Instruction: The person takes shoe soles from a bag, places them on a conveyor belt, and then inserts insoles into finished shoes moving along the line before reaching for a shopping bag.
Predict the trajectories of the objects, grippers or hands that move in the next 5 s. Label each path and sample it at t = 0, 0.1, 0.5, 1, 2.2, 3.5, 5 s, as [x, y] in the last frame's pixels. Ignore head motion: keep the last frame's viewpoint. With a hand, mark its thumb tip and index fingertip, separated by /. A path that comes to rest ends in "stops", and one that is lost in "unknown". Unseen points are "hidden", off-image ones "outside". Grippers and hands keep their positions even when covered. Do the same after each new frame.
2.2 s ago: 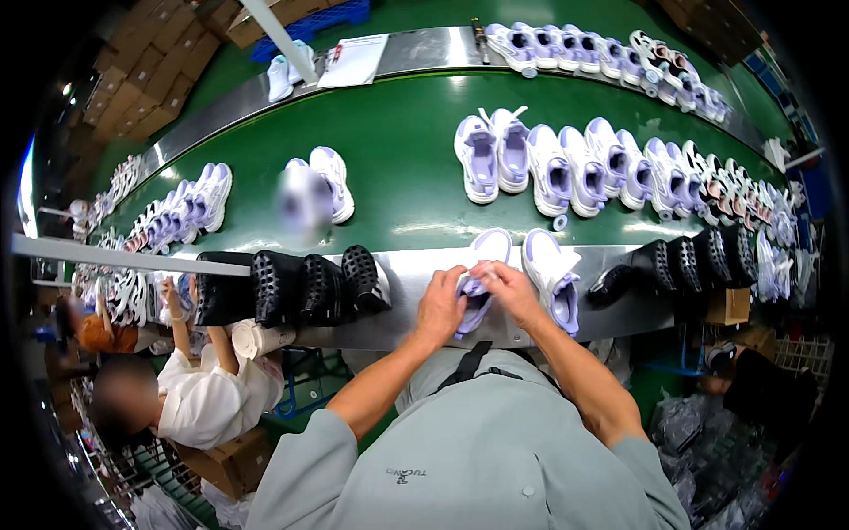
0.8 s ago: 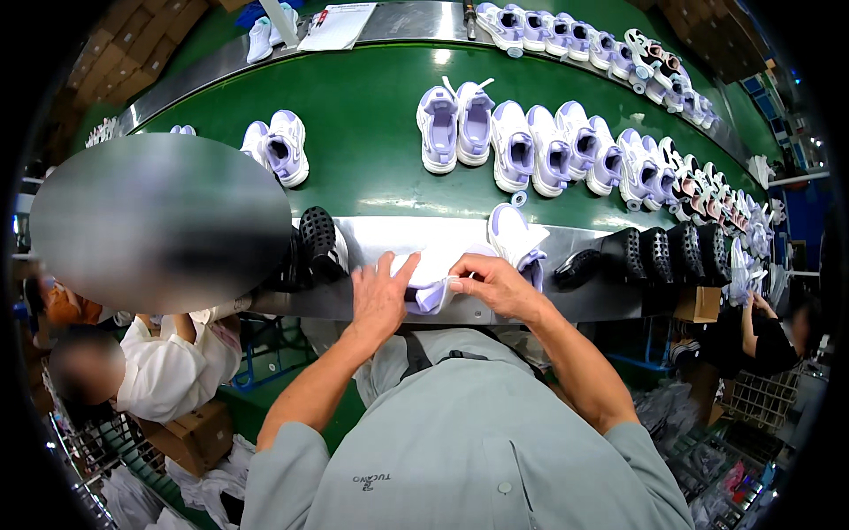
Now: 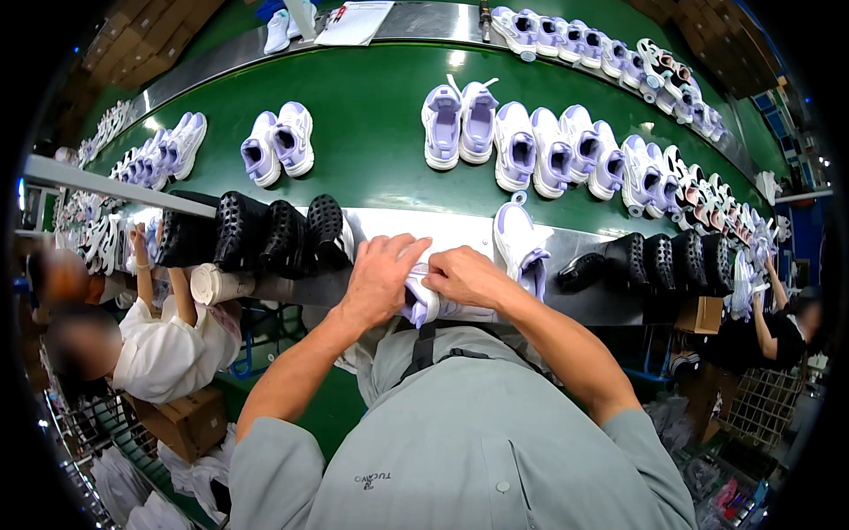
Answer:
white and lilac sneaker: [421, 291] [418, 281] [392, 249] [392, 249] [392, 249] [411, 250] [314, 135]
white and lilac sneaker: [520, 248] [520, 248] [514, 259] [518, 255] [497, 250] [489, 257] [354, 132]
white and lilac sneaker: [442, 126] [442, 126] [442, 126] [442, 126] [442, 126] [442, 126] [436, 94]
pair of white and lilac sneakers: [533, 148] [533, 148] [533, 148] [533, 148] [533, 148] [533, 148] [533, 130]
left hand: [398, 278]/[422, 242] [391, 281]/[402, 247] [457, 283]/[446, 254] [487, 274]/[486, 260] [485, 278]/[471, 278] [425, 316]/[434, 295] [435, 183]/[440, 154]
right hand: [428, 279]/[441, 278] [443, 277]/[456, 276] [520, 290]/[537, 275] [508, 284]/[506, 268] [511, 255]/[508, 261] [495, 290]/[507, 279] [521, 166]/[534, 165]

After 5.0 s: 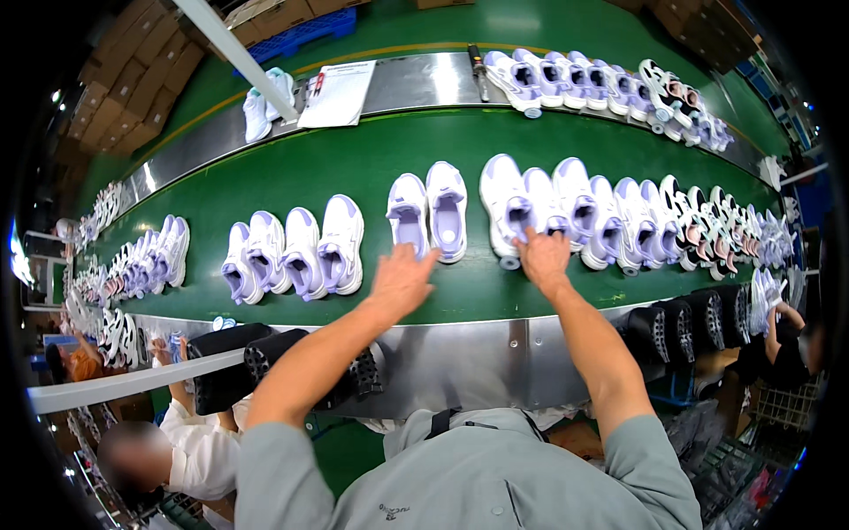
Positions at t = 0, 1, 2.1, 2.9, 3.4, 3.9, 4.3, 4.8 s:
white and lilac sneaker: [409, 215] [507, 358] [518, 369] stops
white and lilac sneaker: [447, 211] [447, 211] [515, 319] [522, 317] [534, 318] [541, 319] stops
pair of white and lilac sneakers: [521, 207] [494, 201] stops
black perforated shoe insert: [590, 334] [590, 334] [545, 377] [527, 327] [536, 331] stops
left hand: [427, 286]/[427, 254] [508, 377]/[507, 351] [538, 335]/[532, 311] [544, 321]/[537, 320] [552, 327]/[545, 319] [542, 356]/[534, 296] [539, 349]/[539, 301] [519, 384]/[504, 347]
right hand: [512, 246]/[526, 239] [591, 372]/[599, 366] [572, 395]/[575, 394] [534, 351]/[552, 346] [541, 365]/[556, 352] [551, 351]/[565, 340] [545, 344]/[561, 336] [551, 340]/[561, 327]

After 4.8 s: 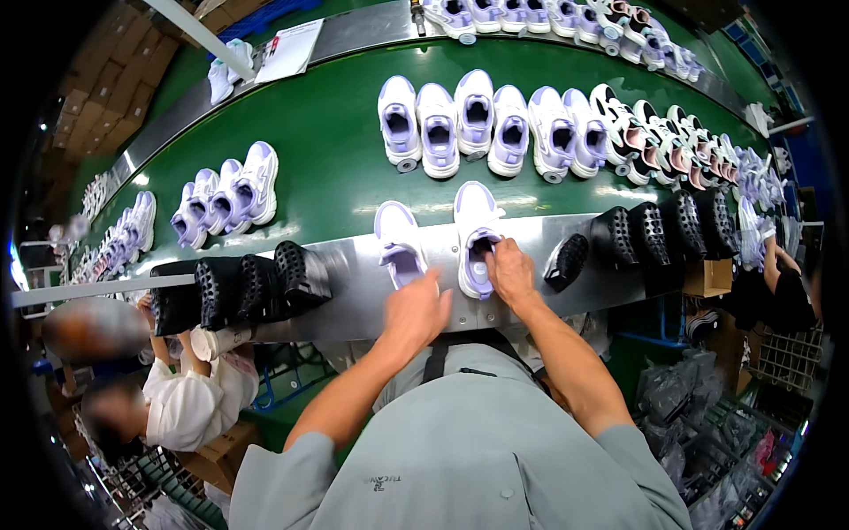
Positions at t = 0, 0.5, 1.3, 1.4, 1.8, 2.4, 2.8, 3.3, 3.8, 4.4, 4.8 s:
white and lilac sneaker: [401, 245] [401, 245] [401, 245] [401, 245] [417, 235] [427, 246] [442, 268] [446, 267] [445, 252] [437, 247] [445, 250]
black perforated shoe insert: [299, 273] [299, 273] [397, 290] [404, 313] [441, 304] [442, 266] [462, 275] [465, 281] [457, 259] stops
left hand: [444, 299]/[424, 260] [378, 288]/[369, 279] [393, 288]/[366, 259] [407, 270]/[395, 246] [420, 254]/[414, 243] [426, 244]/[414, 243] [430, 251]/[429, 249] [429, 254]/[429, 254] [450, 250]/[452, 247] [445, 280]/[429, 238] [442, 283]/[433, 244]
right hand: [484, 256]/[496, 242] [480, 269]/[498, 255] [410, 294]/[406, 293] [414, 309]/[409, 312] [447, 324]/[473, 312] [463, 284]/[468, 279] [475, 292]/[498, 289] [490, 308]/[493, 306] [464, 281]/[468, 261] [460, 268]/[476, 250] [463, 263]/[476, 253]

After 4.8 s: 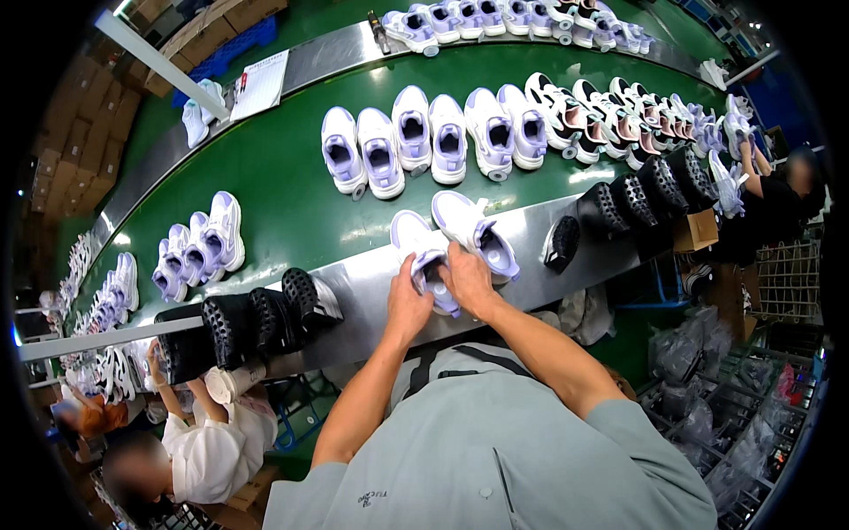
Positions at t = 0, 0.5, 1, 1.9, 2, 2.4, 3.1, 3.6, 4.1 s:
white and lilac sneaker: [423, 260] [421, 254] [242, 184] [251, 224] stops
white and lilac sneaker: [475, 235] [455, 240] [291, 176] [279, 203] stops
pair of white and lilac sneakers: [362, 152] [362, 152] [362, 152] [347, 176] [344, 179] [325, 183] stops
pair of white and lilac sneakers: [430, 134] [430, 134] [430, 134] [430, 134] [430, 134] [431, 133] [417, 161] stops
pair of white and lilac sneakers: [505, 131] [505, 131] [505, 131] [505, 131] [505, 131] [505, 131] [501, 131] [488, 149] [488, 149]
left hand: [426, 293]/[412, 256] [479, 309]/[470, 284] [295, 215]/[280, 210] [353, 215]/[346, 207] [359, 220]/[355, 204] [452, 180]/[439, 163] [512, 175]/[506, 151] [543, 139]/[552, 128] [557, 159]/[567, 145]
right hand: [443, 270]/[454, 258] [480, 265]/[476, 253] [546, 269]/[540, 266] [533, 311]/[529, 312] [536, 317]/[531, 319] [534, 316]/[531, 316] [549, 352]/[545, 351] [552, 376]/[548, 375] [551, 388]/[548, 387]

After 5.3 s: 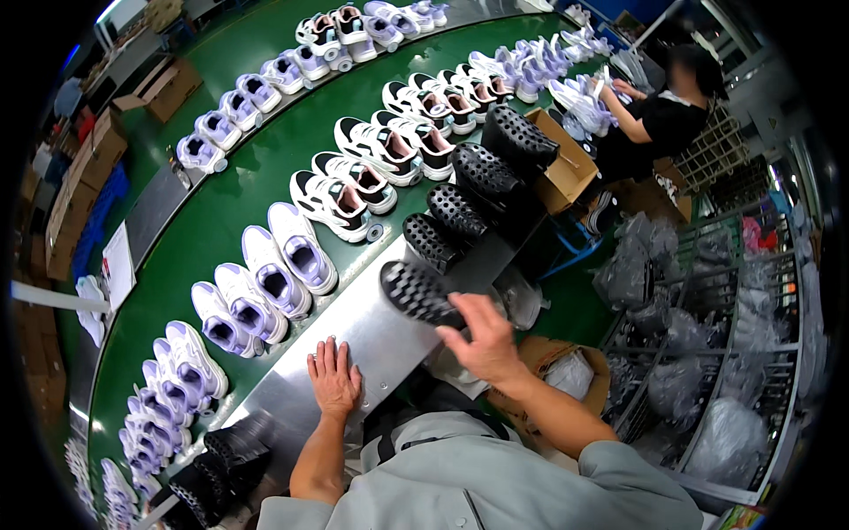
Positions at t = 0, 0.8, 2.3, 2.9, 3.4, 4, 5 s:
black perforated shoe insert: [421, 294] [465, 212] [481, 198] stops
left hand: [352, 369]/[342, 345] [358, 367]/[348, 342] [321, 404]/[312, 415] [285, 423]/[271, 447] [287, 438]/[277, 453] [349, 377]/[325, 357] [326, 383]/[303, 362]
right hand: [445, 331]/[456, 297] [481, 246]/[495, 218] unknown

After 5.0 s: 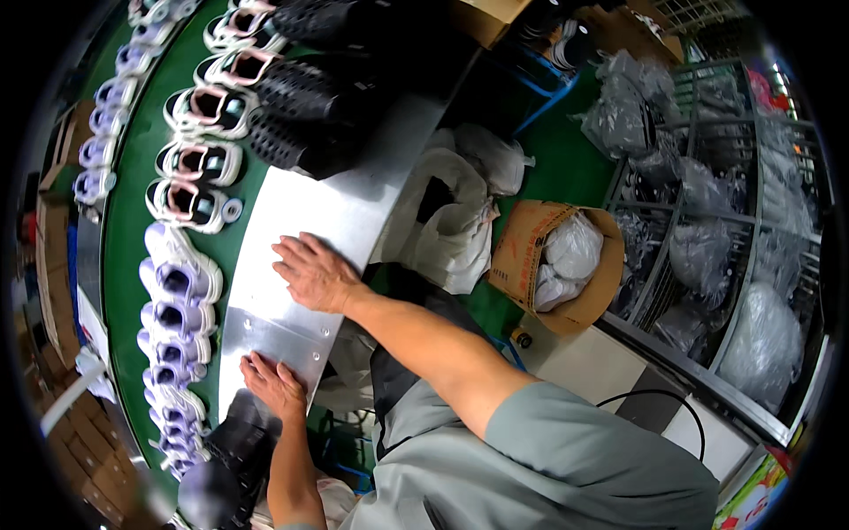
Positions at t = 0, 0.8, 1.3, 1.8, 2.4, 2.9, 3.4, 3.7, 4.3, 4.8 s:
pink and grey work gloves: hidden hidden [485, 213] [488, 223] [436, 314] [426, 367] [422, 353] [446, 372] hidden hidden
left hand: [279, 364]/[250, 353] [344, 304]/[344, 265] [322, 285]/[338, 270] [317, 293]/[330, 281] [341, 261]/[354, 240] [441, 379]/[447, 321] [434, 347]/[436, 348] [454, 343]/[461, 347] [450, 297]/[450, 289] [445, 273]/[449, 265]
right hand: [290, 285]/[278, 261] [396, 278]/[396, 274] [464, 229]/[472, 219] [482, 225]/[486, 221] [456, 312]/[455, 304] [447, 360]/[446, 347] [445, 369]/[460, 339] [437, 395]/[483, 360] unknown

